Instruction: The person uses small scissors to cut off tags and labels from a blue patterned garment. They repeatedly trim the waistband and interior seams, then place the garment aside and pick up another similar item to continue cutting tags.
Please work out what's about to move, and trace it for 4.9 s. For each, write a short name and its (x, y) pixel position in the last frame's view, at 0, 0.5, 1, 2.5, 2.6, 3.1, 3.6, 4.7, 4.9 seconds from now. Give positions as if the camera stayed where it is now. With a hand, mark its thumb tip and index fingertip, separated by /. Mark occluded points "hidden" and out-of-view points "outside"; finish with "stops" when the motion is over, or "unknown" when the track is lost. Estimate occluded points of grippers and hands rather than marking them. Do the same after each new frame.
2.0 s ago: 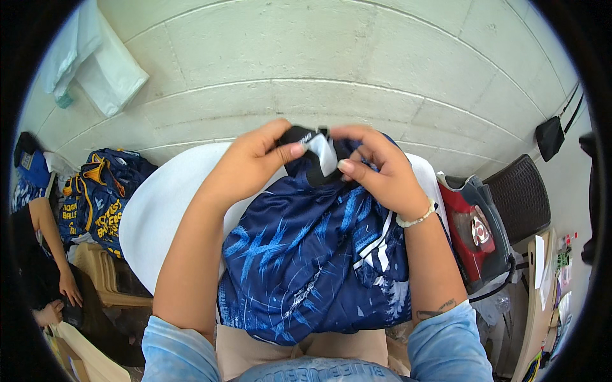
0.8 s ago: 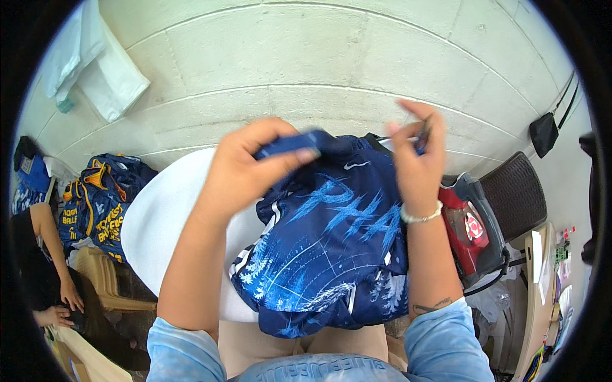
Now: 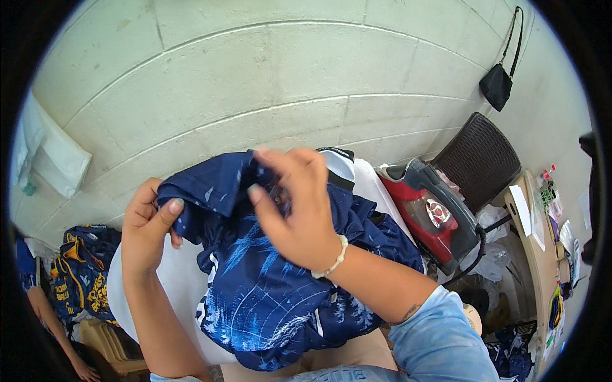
blue patterned jersey: (292, 263) (298, 267) (303, 278) (257, 277) stops
small thread snips: (280, 195) (260, 244) (250, 250) hidden hidden (304, 193) (280, 224) (268, 192) (266, 209)
left hand: (182, 211)/(182, 196) (204, 232)/(202, 219) (216, 235)/(196, 212) (227, 247)/(211, 236) (219, 242)/(208, 235) (220, 219)/(223, 213) (194, 190)/(189, 166) (202, 197)/(199, 165) (201, 195)/(198, 163)
right hand: (257, 203)/(257, 164) (242, 238)/(225, 214) (239, 246)/(218, 228) (252, 222)/(253, 213) (250, 221)/(254, 210) (260, 203)/(267, 184) (256, 226)/(251, 212) (251, 214)/(259, 185) (252, 229)/(253, 197)

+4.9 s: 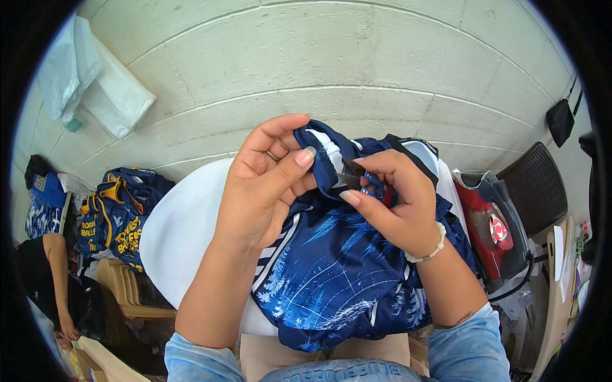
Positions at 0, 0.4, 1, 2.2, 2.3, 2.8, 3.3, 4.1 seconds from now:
small thread snips: (367, 182) (364, 190) (360, 195) (373, 179) (373, 178) (379, 169) (388, 194) (425, 154)
left hand: (306, 152)/(305, 118) (312, 157)/(311, 120) (308, 157)/(310, 117) (318, 168)/(315, 120) (319, 169)/(315, 119) (324, 175)/(313, 109) (322, 176)/(315, 116) (294, 141)/(294, 169)
right hand: (346, 200)/(357, 167) (346, 207)/(354, 177) (341, 216)/(349, 184) (350, 196)/(363, 163) (350, 196)/(363, 162) (356, 189)/(372, 154) (354, 195)/(363, 176) (400, 140)/(394, 140)

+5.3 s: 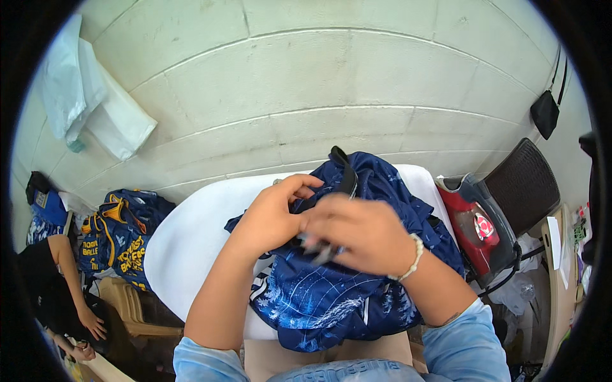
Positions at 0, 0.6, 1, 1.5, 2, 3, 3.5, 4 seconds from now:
blue patterned jersey: (344, 267) (337, 246) stops
small thread snips: (325, 252) (401, 164) (401, 166) hidden hidden (431, 161) (378, 181) (357, 195)
left hand: (318, 214)/(315, 177) (309, 186)/(310, 147) (308, 183)/(313, 145) (320, 222)/(303, 237) (324, 189)/(309, 197) (309, 200)/(310, 192) (305, 201)/(308, 199) (310, 199)/(309, 201)
right hand: (329, 247)/(309, 224) (389, 165)/(385, 143) (389, 164)/(381, 142) (362, 159)/(362, 148) (347, 181)/(350, 173) (419, 167)/(407, 184) (365, 189)/(363, 170) (341, 214)/(354, 190)

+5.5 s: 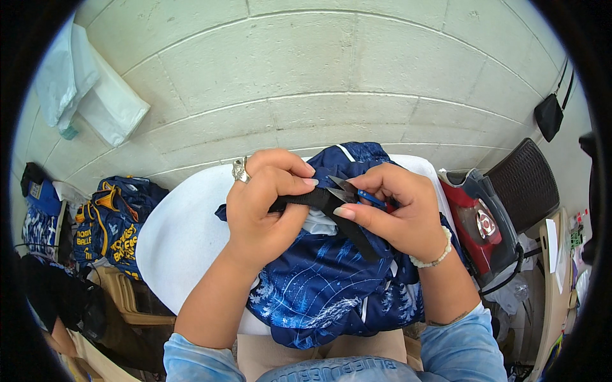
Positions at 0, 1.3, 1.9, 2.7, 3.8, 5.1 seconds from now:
small thread snips: (358, 194) (354, 198) (365, 216) (410, 163) (392, 171) (387, 177)
left hand: (299, 192)/(304, 187) (309, 198)/(306, 193) (302, 183)/(301, 164) (316, 181)/(323, 185) (327, 192)/(348, 170) (325, 185)/(312, 143)
right hand: (343, 215)/(353, 192) (345, 216)/(356, 194) (352, 225)/(356, 197) (377, 164)/(382, 161) (358, 181)/(360, 161) (376, 190)/(381, 170)

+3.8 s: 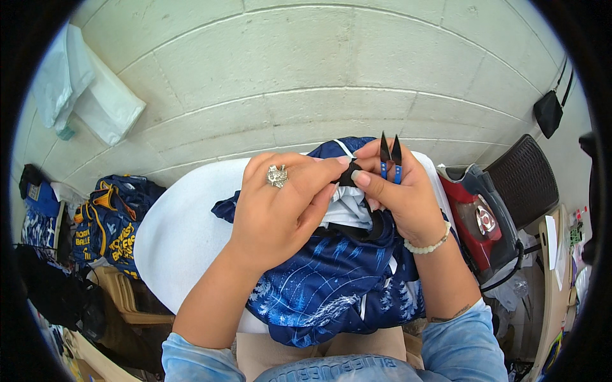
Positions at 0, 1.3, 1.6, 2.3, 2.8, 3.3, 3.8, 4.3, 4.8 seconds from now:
small thread snips: (390, 166) (385, 173) (369, 186) (367, 195) (374, 178) (385, 143) (383, 145) (416, 131) (392, 194)
left hand: (324, 188)/(345, 164) (322, 181)/(308, 138) (320, 181)/(312, 144) (325, 190)/(333, 176) (293, 165)/(297, 150) (306, 163)/(304, 141) (326, 184)/(329, 168) (270, 181)/(284, 163) (242, 157)/(249, 142)
right hand: (355, 177)/(357, 156) (374, 185)/(379, 165) (364, 204)/(366, 176) (361, 209)/(366, 191) (368, 187)/(373, 175) (383, 151)/(384, 139) (380, 155)/(381, 141) (405, 136)/(405, 130) (414, 145)/(419, 140)

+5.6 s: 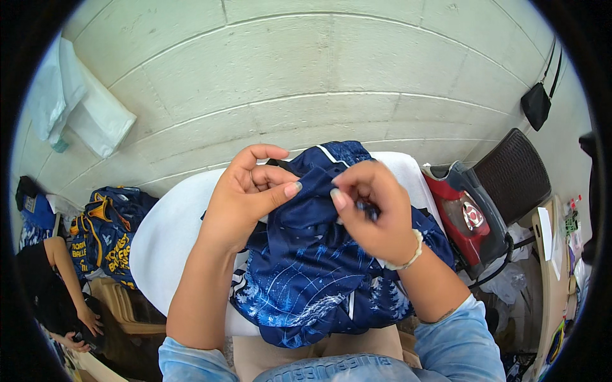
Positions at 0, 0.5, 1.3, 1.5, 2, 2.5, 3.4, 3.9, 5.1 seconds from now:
small thread snips: (366, 206) (362, 195) (372, 177) (381, 168) (384, 180) (384, 181) (363, 188) (348, 209) (360, 200)
left hand: (294, 186)/(284, 157) (316, 211)/(308, 187) (288, 173)/(289, 177) (277, 171)/(284, 180) (291, 179)/(299, 192) (290, 179)/(300, 195) (301, 183)/(309, 196) (304, 190)/(310, 208) (296, 180)/(300, 198)
right hand: (335, 206)/(337, 191) (328, 203)/(323, 198) (353, 177)/(347, 174) (364, 173)/(353, 165) (356, 192)/(357, 177) (355, 195)/(359, 180) (348, 208)/(357, 177) (334, 230)/(335, 207) (338, 223)/(343, 184)

